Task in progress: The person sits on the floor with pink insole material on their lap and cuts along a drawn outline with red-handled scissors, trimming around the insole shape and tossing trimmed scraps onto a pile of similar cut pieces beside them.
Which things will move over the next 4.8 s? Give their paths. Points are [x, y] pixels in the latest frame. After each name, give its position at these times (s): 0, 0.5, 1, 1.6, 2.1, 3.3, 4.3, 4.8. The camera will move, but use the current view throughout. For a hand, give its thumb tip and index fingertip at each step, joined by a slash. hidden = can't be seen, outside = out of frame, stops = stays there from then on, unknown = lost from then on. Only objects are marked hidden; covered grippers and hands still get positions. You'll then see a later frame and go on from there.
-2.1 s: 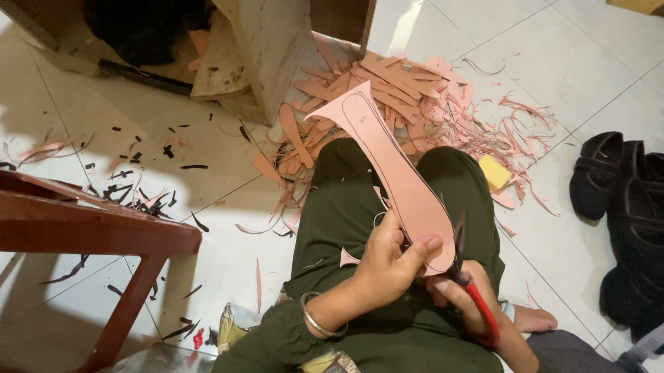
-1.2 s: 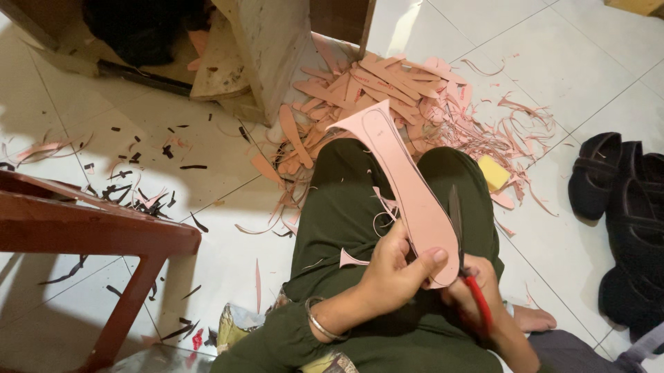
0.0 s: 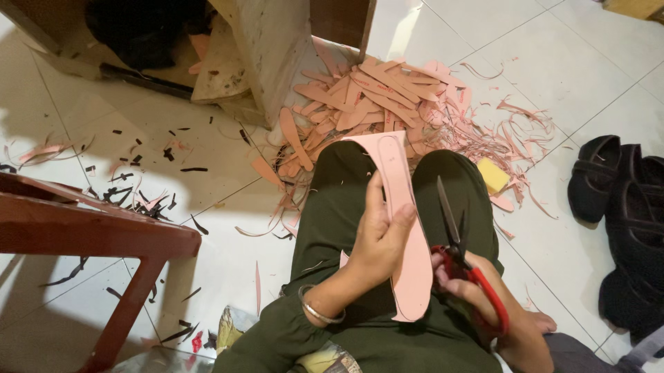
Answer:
pink insole piece with drawn outline: [406, 228] [421, 239] [417, 234] [430, 256] [429, 258] [432, 267] [438, 275] [437, 274]
red-handled scissors: [461, 263] [450, 257] [447, 257] [457, 265] [458, 271] [457, 266] [452, 254] [450, 253]
left hand: [410, 208]/[391, 166] [422, 218]/[400, 176] [410, 207]/[404, 194] [420, 223]/[408, 214] [415, 227]/[405, 223] [420, 222]/[416, 222] [427, 231]/[419, 234] [425, 230]/[419, 232]
right hand: [448, 284]/[433, 270] [435, 270]/[419, 256] [429, 267]/[417, 262] [433, 267]/[422, 268] [428, 269]/[417, 269] [423, 269]/[419, 272] [427, 251]/[422, 255] [422, 256]/[422, 261]

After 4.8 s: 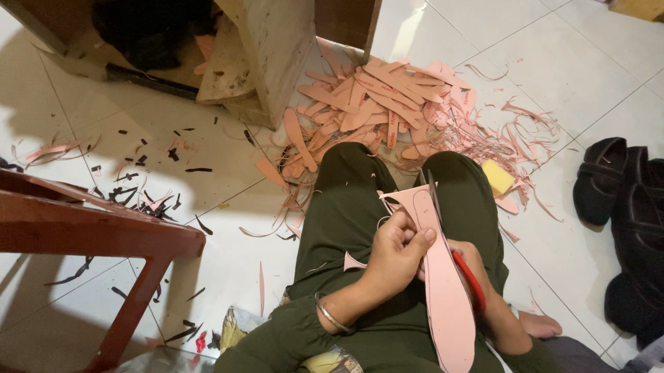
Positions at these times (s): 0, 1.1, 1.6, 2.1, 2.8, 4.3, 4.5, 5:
pink insole piece with drawn outline: [441, 276] [444, 260] [380, 271] [381, 226] [352, 250] [356, 271] [349, 265] [352, 249]
red-handled scissors: [454, 255] [526, 195] [496, 222] [510, 227] [452, 255] [462, 263] stops
left hand: [430, 231]/[423, 234] [450, 245]/[470, 219] [401, 259]/[435, 251] [441, 268]/[454, 203] [426, 227]/[408, 204] [419, 244]/[404, 229] [418, 243]/[404, 228] [424, 244]/[414, 230]
right hand: [426, 257]/[426, 263] [500, 206]/[495, 207] [476, 233]/[462, 240] [478, 237]/[465, 234] [434, 274]/[424, 249] [445, 268]/[431, 258] [447, 270]/[434, 262] [447, 278]/[434, 265]

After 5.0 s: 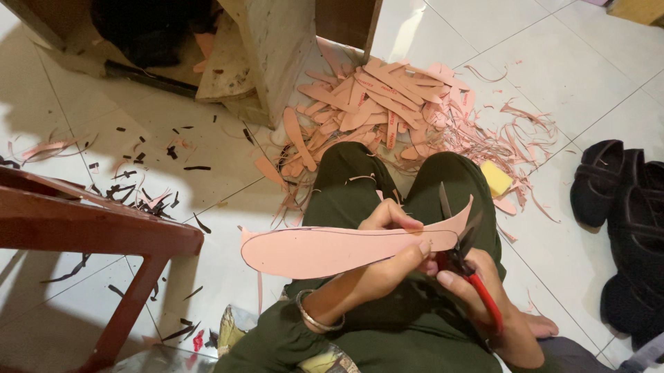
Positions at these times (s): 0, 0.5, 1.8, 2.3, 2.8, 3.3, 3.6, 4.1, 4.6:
pink insole piece with drawn outline: [351, 249] [351, 214] [351, 179] [375, 171] [365, 183] [370, 177] [393, 180] [421, 192] [393, 176]
red-handled scissors: [462, 266] [450, 270] [448, 276] [450, 279] [451, 277] [452, 274] [457, 287] [461, 292] [454, 285]
left hand: [423, 244]/[413, 230] [420, 235]/[413, 219] [425, 235]/[430, 234] [430, 247]/[411, 205] [433, 247]/[409, 209] [422, 237]/[410, 202] [428, 247]/[416, 198] [432, 264]/[421, 214] [427, 240]/[409, 210]
right hand: [445, 278]/[432, 265] [437, 279]/[429, 280] [441, 295]/[423, 258] [442, 298]/[426, 273] [442, 293]/[433, 272] [437, 286]/[438, 287] [451, 312]/[434, 292] [442, 306]/[440, 298] [436, 296]/[445, 294]

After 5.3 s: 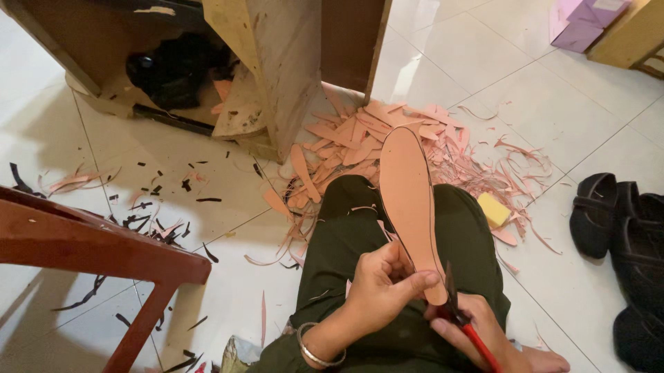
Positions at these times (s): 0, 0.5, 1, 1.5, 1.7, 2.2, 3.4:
pink insole piece with drawn outline: [413, 216] [400, 211] [407, 211] [411, 200] [419, 201] [423, 211] [407, 228]
left hand: [433, 276]/[426, 268] [423, 267]/[422, 264] [428, 269]/[425, 263] [425, 260]/[422, 269] [428, 263]/[418, 274] [432, 272]/[425, 280] [429, 269]/[430, 271]
right hand: [437, 325]/[435, 318] [432, 317]/[433, 311] [434, 319]/[431, 312] [439, 320]/[430, 311] [437, 319]/[435, 320] [435, 313]/[424, 301] [432, 318]/[430, 310]

